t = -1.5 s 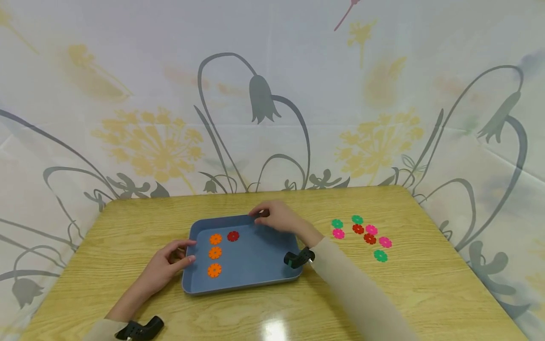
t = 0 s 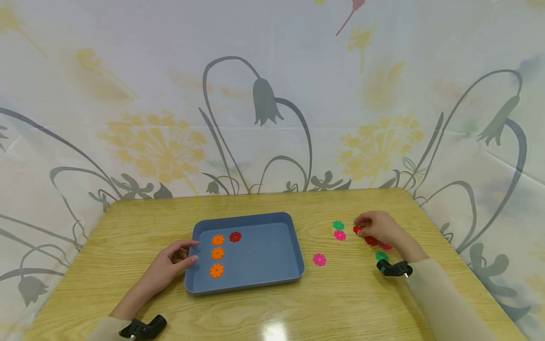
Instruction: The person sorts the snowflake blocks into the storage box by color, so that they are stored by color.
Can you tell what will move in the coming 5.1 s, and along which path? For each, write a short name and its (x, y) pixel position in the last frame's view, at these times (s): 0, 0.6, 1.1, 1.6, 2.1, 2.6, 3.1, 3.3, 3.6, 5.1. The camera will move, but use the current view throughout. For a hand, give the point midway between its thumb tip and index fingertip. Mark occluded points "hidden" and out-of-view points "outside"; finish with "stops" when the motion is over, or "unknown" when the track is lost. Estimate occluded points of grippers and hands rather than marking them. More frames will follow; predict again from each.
red snowflake block: (358, 229) (353, 226) (353, 226) (350, 224) (327, 222) (293, 220) (261, 226) (250, 232) (242, 240) (235, 251)
right hand: (356, 229) (352, 228) (352, 227) (351, 223) (329, 221) (295, 219) (264, 225) (253, 232) (246, 238) (253, 235)

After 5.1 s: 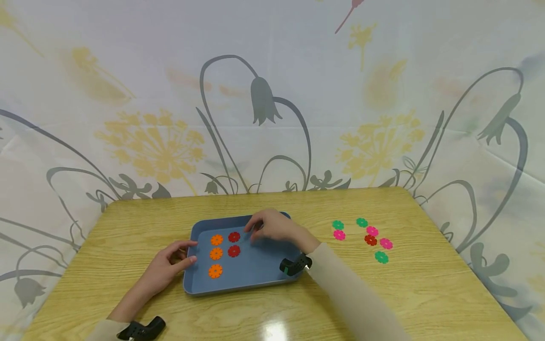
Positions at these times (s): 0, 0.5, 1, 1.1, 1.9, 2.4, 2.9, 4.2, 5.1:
red snowflake block: (370, 240) (370, 240) (370, 240) (370, 240) (357, 239) (351, 240) (350, 241) (350, 239) (298, 226)
right hand: (252, 235) (306, 216) (359, 229) (364, 232) (356, 239) (351, 241) (351, 241) (350, 236) (301, 224)

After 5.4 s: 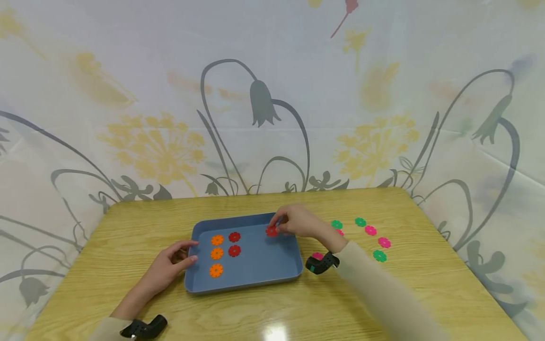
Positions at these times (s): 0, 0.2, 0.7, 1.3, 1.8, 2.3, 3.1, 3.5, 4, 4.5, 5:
red snowflake block: (272, 231) (259, 237) (240, 258) (235, 265) stops
green snowflake block: (360, 222) (360, 222) (360, 222) (360, 222) (360, 222) (360, 222) (360, 222) (361, 221) (362, 220) (366, 210) (338, 198)
right hand: (276, 228) (263, 234) (246, 253) (242, 259) (254, 238) (320, 211) (358, 220) (360, 220) (364, 213) (369, 205) (343, 196)

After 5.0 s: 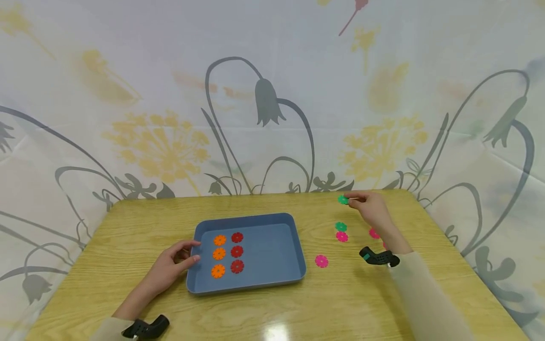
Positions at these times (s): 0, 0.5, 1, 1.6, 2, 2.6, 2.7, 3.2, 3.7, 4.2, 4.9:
green snowflake block: (343, 200) (301, 205) (266, 214) (251, 224) (252, 231) (252, 234) stops
right hand: (348, 197) (305, 202) (273, 211) (258, 222) (258, 227) (257, 230) (257, 230) (264, 221) (305, 209) (339, 219) (341, 222)

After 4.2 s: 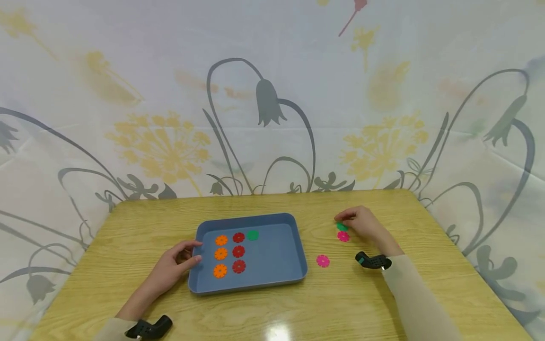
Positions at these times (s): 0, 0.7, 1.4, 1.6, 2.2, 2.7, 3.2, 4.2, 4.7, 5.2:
green snowflake block: (341, 226) (341, 227) (348, 224) (347, 223) (348, 223) (346, 214) (323, 212) (255, 228) (254, 238) (253, 245)
right hand: (340, 219) (342, 222) (345, 222) (345, 222) (346, 217) (349, 209) (327, 209) (262, 225) (259, 235) (258, 241)

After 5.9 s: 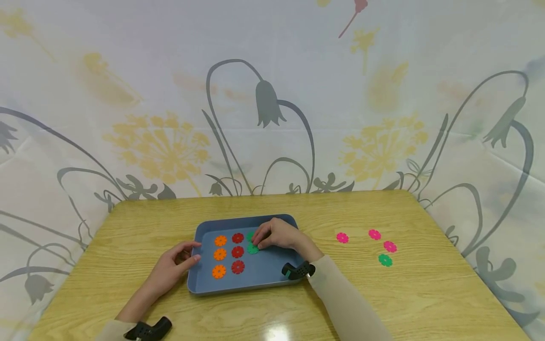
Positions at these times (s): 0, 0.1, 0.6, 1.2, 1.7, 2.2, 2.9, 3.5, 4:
right hand: (259, 246) (259, 246) (257, 243) (275, 222) (346, 228) (385, 249) (385, 256) (383, 259) (383, 260)

